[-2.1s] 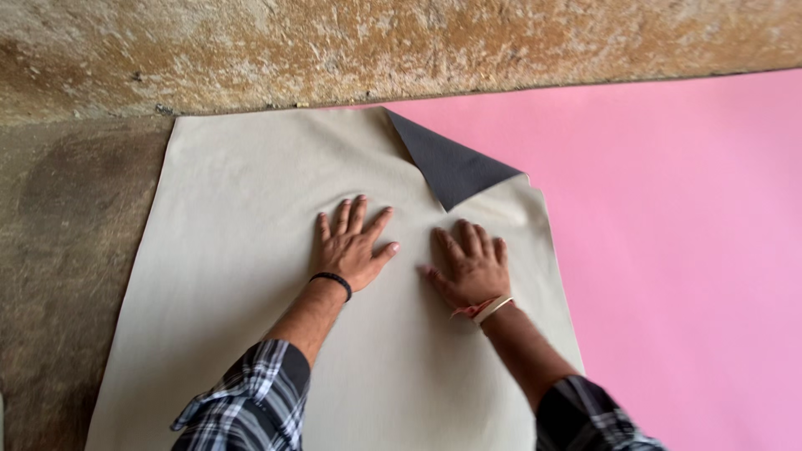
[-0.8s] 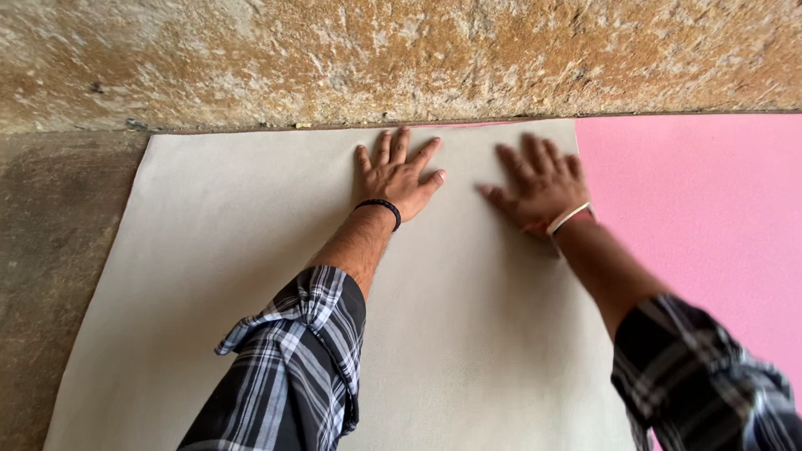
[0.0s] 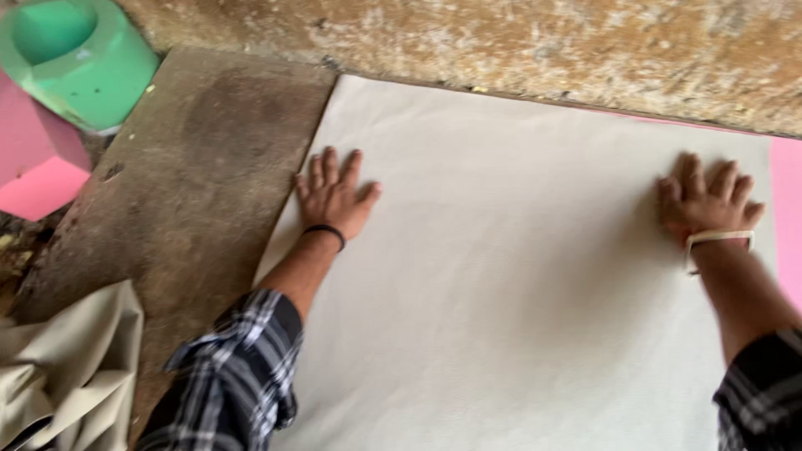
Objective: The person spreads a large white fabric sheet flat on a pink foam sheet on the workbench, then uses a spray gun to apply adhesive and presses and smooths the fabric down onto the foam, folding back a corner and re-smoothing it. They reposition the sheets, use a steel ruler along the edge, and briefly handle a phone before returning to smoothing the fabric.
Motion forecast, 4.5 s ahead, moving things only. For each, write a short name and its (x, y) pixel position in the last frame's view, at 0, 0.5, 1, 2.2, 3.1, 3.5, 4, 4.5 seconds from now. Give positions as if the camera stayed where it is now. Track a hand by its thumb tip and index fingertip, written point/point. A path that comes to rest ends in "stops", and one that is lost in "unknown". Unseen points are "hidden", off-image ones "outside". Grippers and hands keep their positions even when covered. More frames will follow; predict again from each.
large white fabric sheet with dark backing: (514, 282) (514, 282) (514, 282) (475, 357) (492, 408) stops
left hand: (377, 186)/(354, 151) (319, 333)/(309, 287) outside outside outside outside outside outside
right hand: (652, 179)/(692, 148) (325, 304)/(339, 250) outside outside (584, 434)/(615, 377) outside/(613, 449) outside outside

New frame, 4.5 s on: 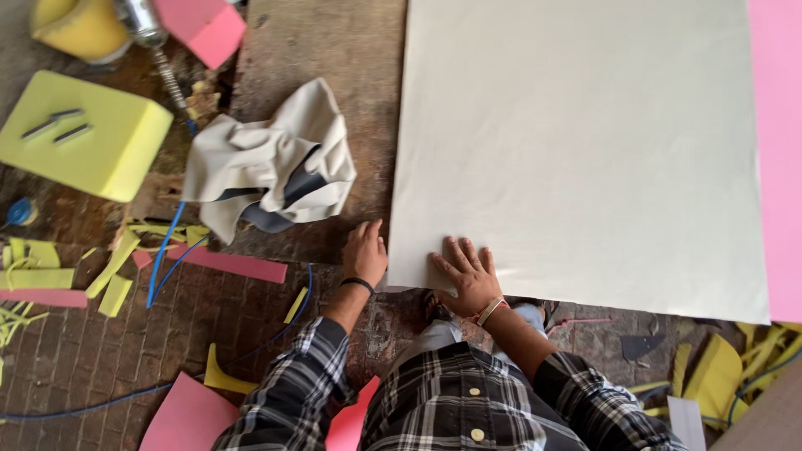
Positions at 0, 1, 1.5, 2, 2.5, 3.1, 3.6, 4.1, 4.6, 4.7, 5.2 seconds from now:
large white fabric sheet with dark backing: (576, 106) (586, 89) (580, 118) (487, 103) stops
steel ruler: hidden hidden (347, 206) (622, 197) (763, 78) outside outside outside outside (719, 2) (727, 61)
left hand: (383, 237)/(380, 218) (407, 204)/(397, 191) (354, 251)/(351, 241) (543, 220)/(538, 199) (692, 84)/(683, 46) (705, 66)/(698, 26) (701, 70)/(693, 29) (703, 69)/(696, 29) (699, 71)/(696, 28) stops
right hand: (436, 294)/(432, 252) (479, 255)/(480, 239) (437, 284)/(436, 271) (619, 257)/(609, 260) (762, 139)/(763, 138) (719, 6)/outside (714, 12)/outside (711, 15)/outside (711, 34)/(718, 10) (711, 63)/(718, 39) (721, 125)/(730, 100)

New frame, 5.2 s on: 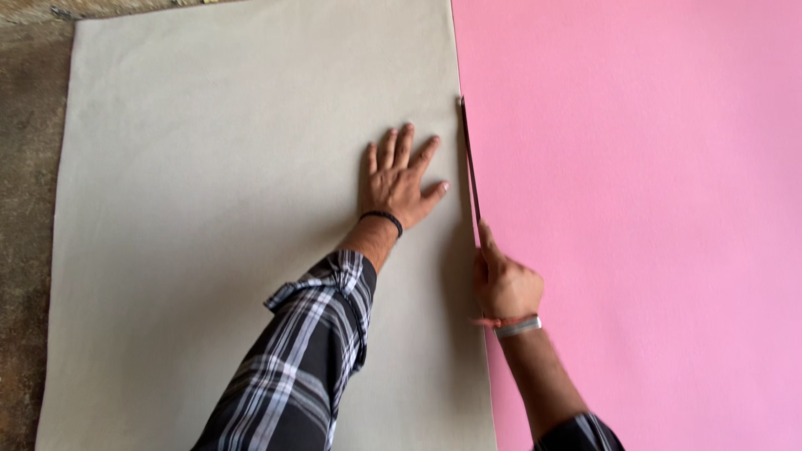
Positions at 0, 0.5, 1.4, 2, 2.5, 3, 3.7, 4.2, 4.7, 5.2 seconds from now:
large white fabric sheet with dark backing: (263, 219) (263, 219) (263, 219) (263, 219) (263, 219) (263, 219) (263, 219) (268, 199) (243, 246) (294, 227)
large pink foam sheet: (645, 213) (645, 213) (645, 213) (645, 213) (647, 213) (773, 240) (765, 319) stops
cut rectangular pink foam panel: hidden hidden hidden hidden hidden hidden hidden outside outside (447, 420)
steel ruler: (472, 175) (481, 269) outside outside (791, 397) outside (594, 301) (443, 254) (484, 80) outside
left hand: (444, 184)/(434, 136) (450, 333)/(446, 283) outside outside/(485, 435) outside/(560, 422) outside/(740, 440) (412, 441)/(413, 436) (333, 438)/(347, 432) outside outside
right hand: (480, 250)/(483, 221) (486, 342)/(489, 314) outside outside (749, 442)/(736, 431) outside (599, 385)/(592, 367) (465, 324)/(472, 316) (449, 118)/(414, 149) (655, 37)/(683, 23)

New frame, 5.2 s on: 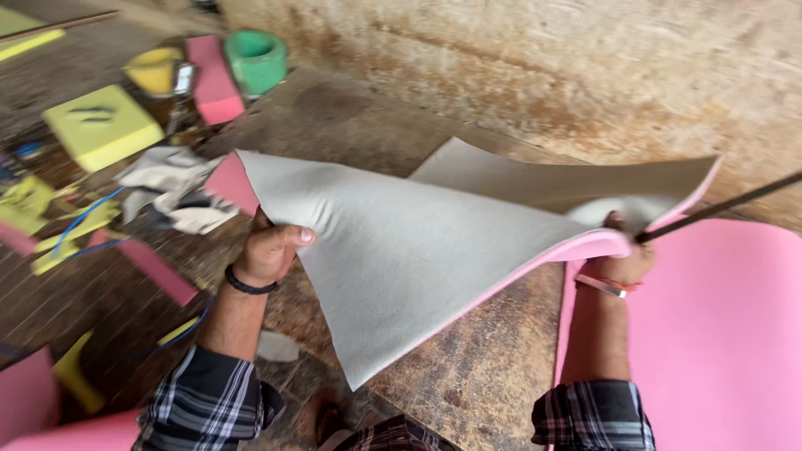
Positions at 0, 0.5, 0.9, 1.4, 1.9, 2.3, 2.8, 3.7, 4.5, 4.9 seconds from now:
large white fabric sheet with dark backing: (439, 232) (396, 246) (374, 276) (379, 261) stops
cut rectangular pink foam panel: (501, 282) (359, 381) (378, 415) (522, 420) (522, 420) (522, 420) (522, 420) hidden hidden hidden
steel ruler: (714, 209) outside (384, 352) (419, 386) (560, 356) (561, 301) (553, 318) (524, 417) outside outside
left hand: (304, 233)/(311, 195) (267, 193)/(270, 202) (227, 239)/(226, 241) (346, 285)/(342, 253) (484, 329)/(489, 296) (534, 314)/(542, 289) (532, 318)/(541, 292) outside/(500, 414) outside outside
right hand: (621, 214)/(629, 212) (511, 408)/(520, 411) (354, 385)/(355, 391) outside/(409, 446) (536, 410)/(548, 403) (534, 352)/(546, 342) (527, 377)/(536, 363) outside outside outside

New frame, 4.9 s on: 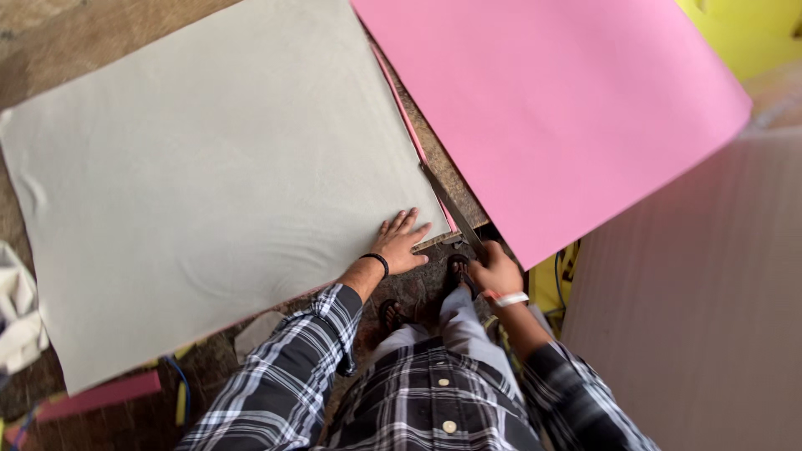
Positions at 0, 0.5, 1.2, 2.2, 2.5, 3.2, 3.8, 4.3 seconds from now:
large white fabric sheet with dark backing: (219, 182) (219, 182) (219, 182) (219, 182) (219, 182) (222, 165) (276, 133) (280, 146)
large pink foam sheet: (551, 106) (551, 106) (551, 106) (538, 56) (550, 62) (496, 26) stops
cut rectangular pink foam panel: hidden hidden hidden hidden hidden (376, 109) outside hidden
steel ruler: (455, 213) (477, 204) (685, 340) (576, 131) (491, 118) (463, 92) stops
thin pink foam strip: (411, 132) (417, 141) (603, 310) hidden hidden hidden hidden hidden
left hand: (427, 260)/(429, 223) (421, 249)/(423, 225) (456, 223)/(445, 197) (461, 101)/(442, 70) (427, 143)/(420, 119) (348, 238)/(324, 225) (355, 238)/(336, 217) (212, 272)/(183, 263)
right hand: (474, 263)/(485, 245) (498, 250)/(504, 250) (645, 383)/(662, 385) (559, 201)/(573, 186) (497, 182)/(505, 157) (365, 161)/(370, 141) (426, 137)/(435, 129) (350, 216)/(341, 191)

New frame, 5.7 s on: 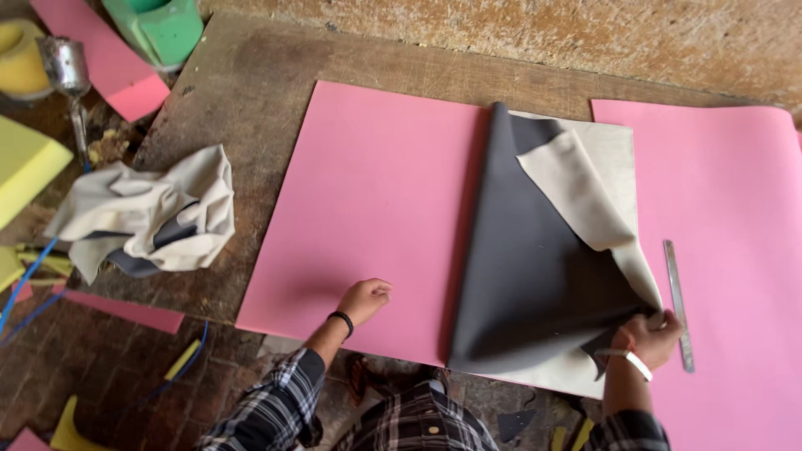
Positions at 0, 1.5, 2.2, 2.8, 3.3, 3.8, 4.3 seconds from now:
large white fabric sheet with dark backing: (551, 251) hidden hidden hidden (531, 224) stops
crumpled white and dark fabric piece: (148, 215) (132, 164) (174, 181) (167, 176) stops
metal spray gun with blue hose: (70, 85) (70, 85) (65, 79) (71, 91) (184, 149) (396, 130) (400, 81)
left hand: (388, 296)/(389, 287) (141, 187)/(162, 179) (109, 171)/(99, 172) (111, 167)/(109, 162) (208, 250)/(202, 235) (292, 345)/(285, 355) (286, 336)/(283, 335)
right hand: (635, 311)/(657, 310) (176, 175)/(185, 167) (175, 235)/(196, 195) (171, 241)/(196, 196) (185, 234)/(220, 201) (384, 165)/(387, 168) (379, 116)/(384, 115)

